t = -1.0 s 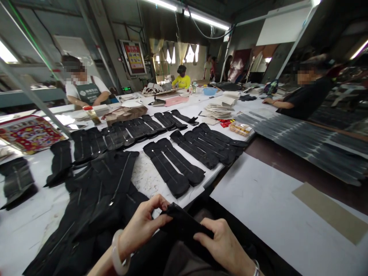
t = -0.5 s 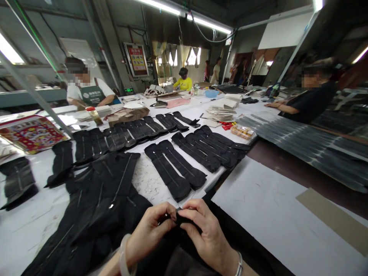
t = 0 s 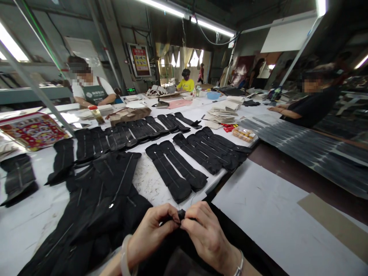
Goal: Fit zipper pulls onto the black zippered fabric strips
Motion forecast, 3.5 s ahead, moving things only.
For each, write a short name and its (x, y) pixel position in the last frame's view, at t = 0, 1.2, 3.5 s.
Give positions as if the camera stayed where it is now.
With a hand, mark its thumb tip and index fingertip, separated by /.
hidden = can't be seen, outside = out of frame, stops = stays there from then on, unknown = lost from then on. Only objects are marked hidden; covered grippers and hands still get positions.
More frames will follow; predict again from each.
black zippered fabric strip: (182, 234) (184, 237) (164, 167)
right hand: (188, 221)/(182, 228) (187, 221)/(186, 225) (168, 195)/(170, 189)

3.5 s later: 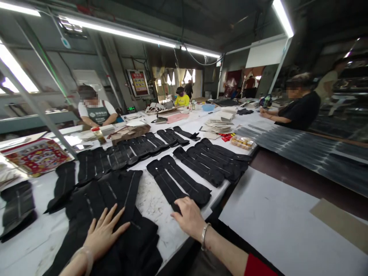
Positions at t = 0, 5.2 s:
black zippered fabric strip: (166, 185) (170, 192)
right hand: (171, 214)/(173, 208) (206, 202)/(202, 202)

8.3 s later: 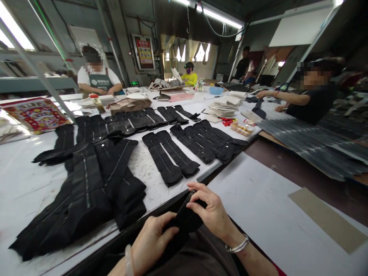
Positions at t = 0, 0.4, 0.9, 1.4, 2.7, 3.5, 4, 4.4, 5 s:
black zippered fabric strip: (183, 221) (183, 228) (184, 228) (188, 224) (188, 226) (192, 230) (163, 215) (160, 218) (160, 217)
left hand: (176, 229)/(184, 226) (182, 223)/(186, 232) (186, 214)/(190, 211) (190, 210)/(190, 215) (190, 209)/(192, 209) (194, 212)/(188, 214) (165, 199)/(163, 204) (159, 205)/(155, 213) (155, 202)/(150, 215)
right hand: (189, 203)/(191, 207) (188, 206)/(191, 211) (189, 208)/(188, 210) (194, 207)/(190, 205) (198, 204)/(194, 210) (192, 208)/(192, 208) (175, 203)/(173, 206) (169, 201)/(169, 208) (173, 200)/(173, 207)

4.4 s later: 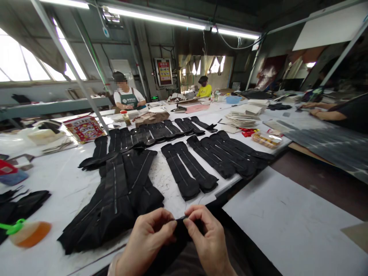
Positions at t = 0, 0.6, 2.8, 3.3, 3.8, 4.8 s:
black zippered fabric strip: (180, 236) (180, 235) hidden hidden (206, 250) (195, 251)

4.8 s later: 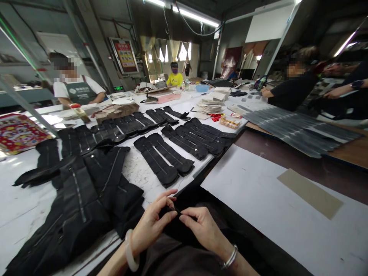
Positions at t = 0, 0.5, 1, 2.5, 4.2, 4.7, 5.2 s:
black zippered fabric strip: (177, 226) (171, 219) (170, 220) (178, 227) hidden (162, 242) (176, 246)
left hand: (174, 211)/(172, 215) (166, 208)/(169, 198) (169, 210)/(166, 211) (172, 212)/(171, 215) unknown
right hand: (180, 217)/(177, 225) (176, 211)/(177, 224) (183, 213)/(173, 207) (174, 209)/(175, 207) unknown

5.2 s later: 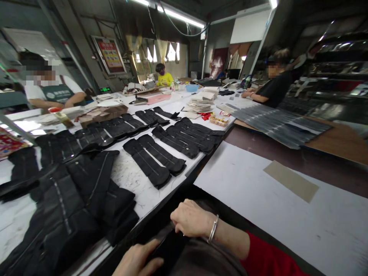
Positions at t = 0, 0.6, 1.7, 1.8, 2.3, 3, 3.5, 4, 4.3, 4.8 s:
black zippered fabric strip: (170, 245) (179, 231) (178, 231) (177, 232) (173, 227) (168, 230) (167, 231) (155, 224) (151, 227) (149, 225)
right hand: (177, 229)/(180, 230) (188, 208)/(185, 208) (182, 211)/(183, 212) (181, 212)/(182, 211) (182, 206)/(176, 209) (172, 207)/(173, 211) (166, 214)/(166, 214) (161, 213)/(164, 215) (158, 211)/(161, 216) (155, 210)/(157, 214)

